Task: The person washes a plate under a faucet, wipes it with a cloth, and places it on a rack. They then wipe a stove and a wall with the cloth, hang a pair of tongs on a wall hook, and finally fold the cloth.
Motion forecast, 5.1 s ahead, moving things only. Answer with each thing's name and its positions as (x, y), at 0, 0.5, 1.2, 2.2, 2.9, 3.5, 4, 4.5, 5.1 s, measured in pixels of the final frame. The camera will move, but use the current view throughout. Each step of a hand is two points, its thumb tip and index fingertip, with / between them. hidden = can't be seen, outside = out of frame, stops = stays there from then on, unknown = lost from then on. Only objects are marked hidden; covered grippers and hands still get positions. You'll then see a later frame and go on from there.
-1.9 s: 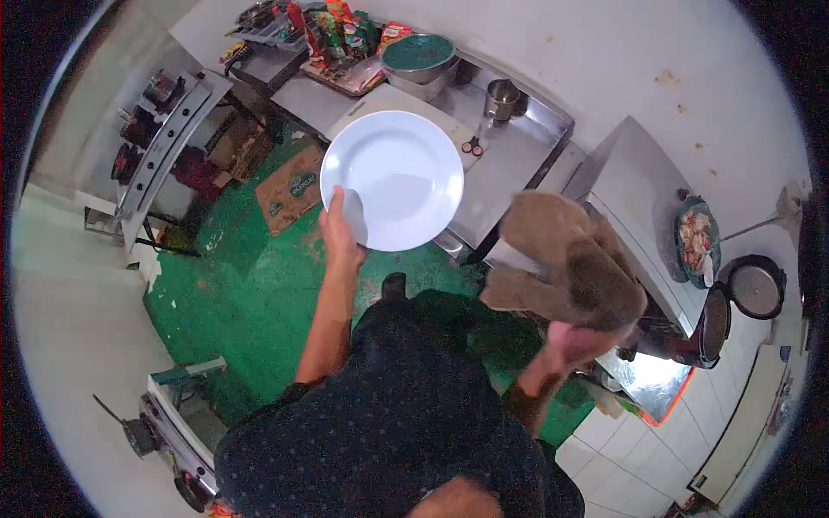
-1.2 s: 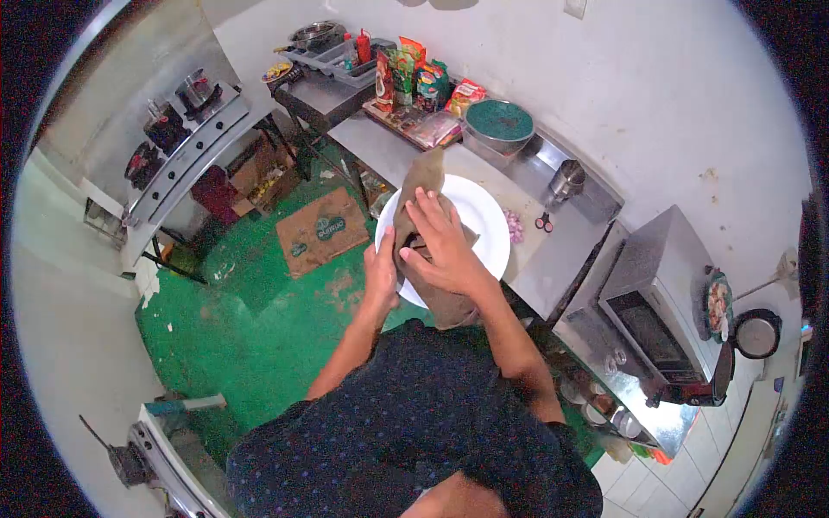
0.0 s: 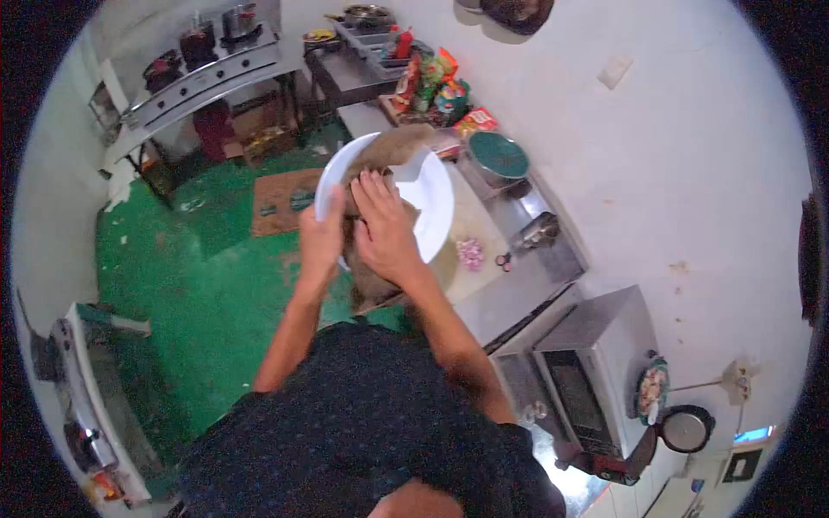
white plate: (385, 203) (397, 216) (365, 218) (323, 218) (334, 208) (312, 199) (279, 207) stops
brown cloth: (381, 218) (380, 223) (379, 237) (366, 224) (326, 243) (291, 241) (305, 203) (287, 227) (264, 238)
left hand: (339, 193)/(343, 211) (364, 204)/(362, 200) (300, 211)/(324, 232) (261, 233)/(286, 236) (279, 222)/(282, 222) (238, 204)/(268, 202) (226, 209)/(251, 213) stops
right hand: (363, 224)/(365, 185) (365, 201)/(367, 158) (362, 227)/(381, 187) (355, 251)/(364, 203) (291, 288)/(277, 256) (281, 266)/(269, 225) (297, 219)/(293, 188) (249, 253)/(236, 230) (260, 238)/(245, 205)

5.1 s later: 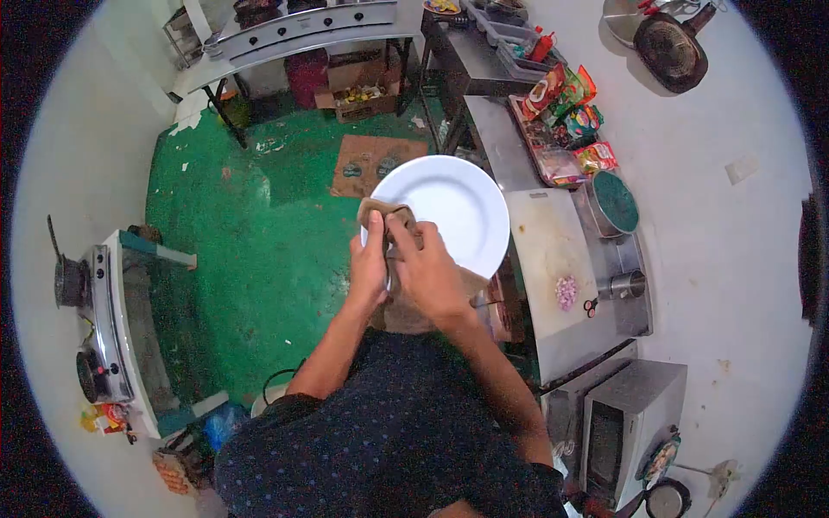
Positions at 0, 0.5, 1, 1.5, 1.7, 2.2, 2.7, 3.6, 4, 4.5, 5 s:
white plate: (435, 225) (437, 234) (451, 251) (462, 279) (471, 294) (459, 336) (483, 355) (482, 355) (554, 317) (626, 346) (586, 308)
brown cloth: (414, 265) (420, 279) (452, 280) (465, 345) (496, 337) (512, 367) (519, 389) (527, 371) (569, 371) (589, 387) (581, 381)
left hand: (373, 213)/(392, 214) (383, 227)/(398, 236) (399, 257)/(410, 275) (404, 292)/(402, 278) (416, 320)/(407, 298) (413, 381)/(395, 349) (443, 378)/(439, 365) (435, 391)/(428, 358) (523, 325)/(510, 308) (611, 332)/(598, 320) (565, 321)/(545, 297)
right hand: (405, 260)/(397, 219) (413, 236)/(411, 204) (468, 224)/(475, 185) (468, 338)/(458, 317) (502, 325)/(511, 293) (526, 338)/(534, 312) (464, 420)/(454, 407) (537, 354)/(549, 324) (529, 376)/(525, 359) (596, 351)/(598, 329) (598, 363)/(604, 342)

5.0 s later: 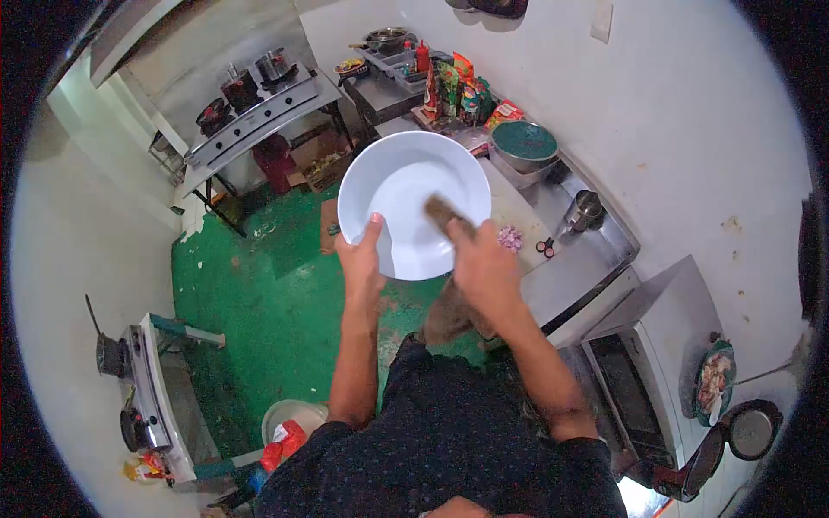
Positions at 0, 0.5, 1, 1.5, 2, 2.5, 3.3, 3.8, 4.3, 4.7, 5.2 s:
white plate: (414, 205) (429, 262) (433, 273) (408, 284) (428, 297) (412, 303) (400, 286) (383, 260) (363, 291) (395, 302) (398, 298)
brown cloth: (456, 278) (480, 232) (490, 248) (425, 294) (438, 265) (439, 285) (450, 273) (430, 336) (388, 313) (404, 318) (379, 311)
left hand: (379, 216)/(370, 211) (409, 266)/(409, 257) (399, 267)/(374, 256) (374, 258)/(408, 259) (418, 292)/(435, 295) (403, 300)/(415, 304) (358, 290)/(370, 286) (329, 282)/(344, 263) (319, 279)/(346, 264) (357, 292)/(381, 283) (361, 292)/(383, 283)
right hand: (465, 252)/(457, 228) (486, 259)/(477, 234) (467, 296)/(486, 259) (425, 322)/(418, 287) (434, 274)/(432, 254) (431, 265)/(422, 236) (436, 236)/(430, 215) (440, 269)/(426, 267) (375, 334)/(384, 325) (388, 306)/(383, 291) (376, 320)/(372, 311)

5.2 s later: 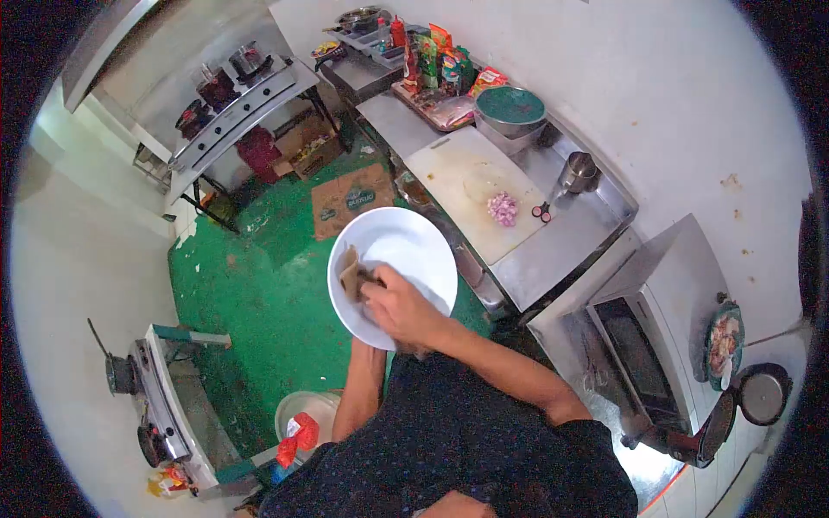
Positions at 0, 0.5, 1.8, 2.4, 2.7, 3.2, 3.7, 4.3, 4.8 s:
white plate: (392, 277) (379, 274) (382, 253) (352, 253) (416, 254) (407, 249) (419, 246) (398, 256) (414, 242)
brown cloth: (373, 293) (355, 297) (402, 295) (437, 267) (448, 177) (424, 264) (405, 328) (474, 242) (469, 217)
left hand: (354, 275)/(376, 263) (349, 283)/(367, 270) (344, 281)/(358, 266) (310, 292)/(324, 259) (389, 290)/(402, 276) (377, 281)/(388, 265) (392, 278)/(388, 261) (357, 284)/(369, 269) (385, 278)/(396, 264)
right hand: (370, 303)/(366, 294) (358, 314)/(353, 301) (364, 321)/(354, 285) (442, 240)/(434, 228) (449, 239)/(429, 223) (421, 268)/(419, 250) (440, 264)/(424, 257) (499, 227)/(476, 214) (484, 218)/(455, 195)

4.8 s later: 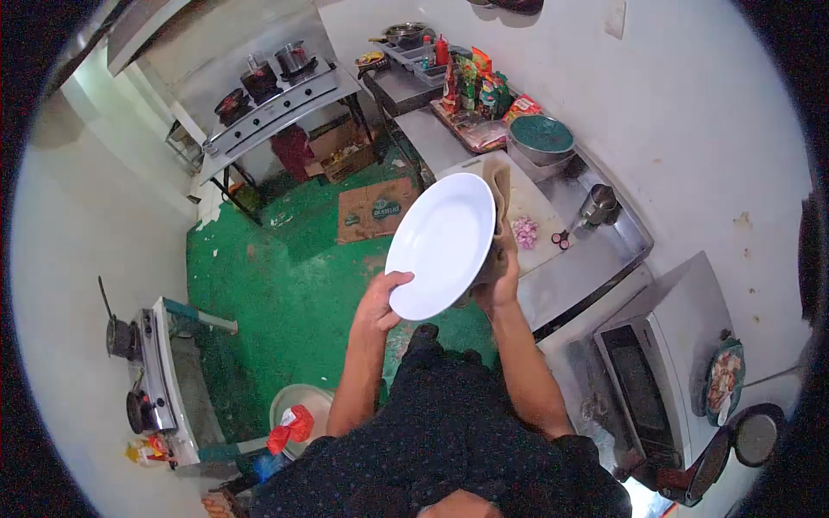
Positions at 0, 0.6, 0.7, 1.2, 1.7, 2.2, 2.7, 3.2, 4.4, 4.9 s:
white plate: (440, 246) (458, 253) (470, 257) (448, 241) (448, 234) (410, 228) (419, 234) (395, 205) (380, 151) (400, 158)
brown cloth: (495, 227) (528, 218) (518, 190) (495, 201) (472, 212) (449, 222) (435, 167) (420, 194) (397, 187) (404, 176)
left hand: (409, 276)/(420, 266) (414, 270)/(417, 248) (422, 273)/(427, 252) (410, 265)/(411, 244) (406, 255)/(406, 236) (374, 232)/(375, 225) (380, 234)/(377, 231) (387, 222)/(404, 214) (399, 194)/(426, 179) (424, 187)/(450, 173)
right hand: (509, 228)/(484, 205) (534, 234)/(495, 216) (531, 235)/(491, 220) (517, 245)/(484, 231) (497, 246)/(473, 237) (445, 215)/(460, 199) (415, 193)/(411, 176) (432, 188)/(428, 169) (367, 224)/(348, 192) (377, 206)/(361, 173)

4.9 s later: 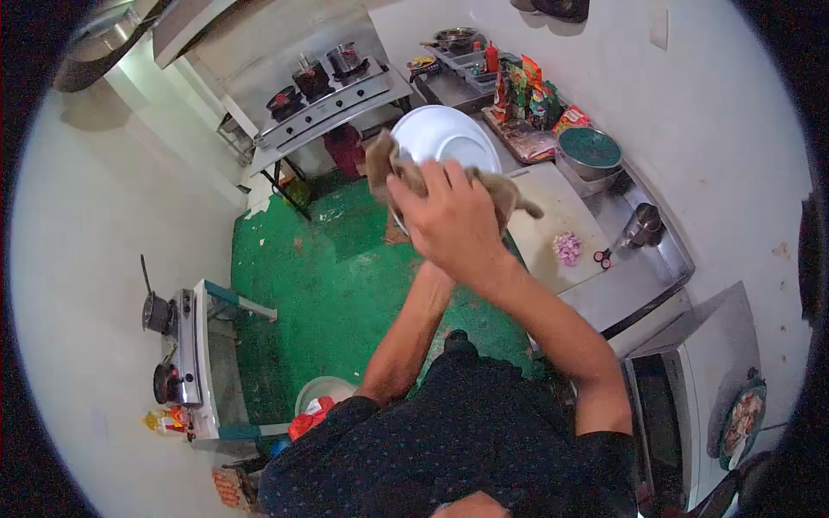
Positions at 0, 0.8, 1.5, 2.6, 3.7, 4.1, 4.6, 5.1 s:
white plate: (443, 168) (381, 202) (396, 196) (404, 215) (408, 230) (397, 222) (419, 265) (422, 261)
brown cloth: (443, 188) (478, 212) (457, 190) (412, 184) (476, 273) (429, 259) (411, 253) (401, 261)
left hand: (465, 198)/(493, 186) (424, 220)/(435, 236) (356, 219)/(370, 202) (377, 234)/(381, 221) (351, 235)/(372, 221) (360, 236)/(377, 232) (358, 259)/(393, 241) (374, 260)/(404, 245)
right hand: (416, 216)/(401, 183) (458, 178)/(450, 174) (435, 196)/(445, 173) (411, 209)/(409, 186) (483, 211)/(458, 214) (418, 277)/(428, 257) (397, 252)/(405, 234) (393, 275)/(401, 256)

